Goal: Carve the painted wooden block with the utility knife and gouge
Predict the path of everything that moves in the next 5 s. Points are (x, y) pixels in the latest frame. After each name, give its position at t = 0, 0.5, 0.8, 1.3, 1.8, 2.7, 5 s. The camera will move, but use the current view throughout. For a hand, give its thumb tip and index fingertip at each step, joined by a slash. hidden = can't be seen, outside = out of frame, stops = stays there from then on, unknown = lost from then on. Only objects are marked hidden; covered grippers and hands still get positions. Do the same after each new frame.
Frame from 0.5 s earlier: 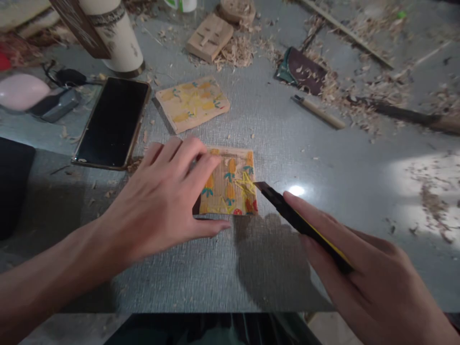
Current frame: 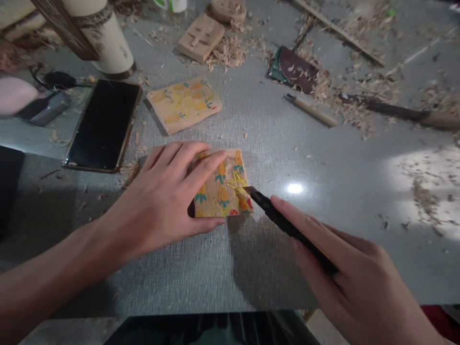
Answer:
painted wooden block with yellow fruit pattern: (221, 184) (216, 186) (217, 187) (214, 189) (219, 188) (220, 187) (213, 188)
black and yellow utility knife: (293, 230) (284, 237) (278, 241) (279, 248) (270, 246) hidden (296, 202)
left hand: (219, 215)/(229, 155) (217, 214)/(222, 161) (219, 215)/(215, 168) (221, 213)/(213, 169) (224, 210)/(215, 167) (227, 209)/(213, 171) (212, 214)/(214, 172)

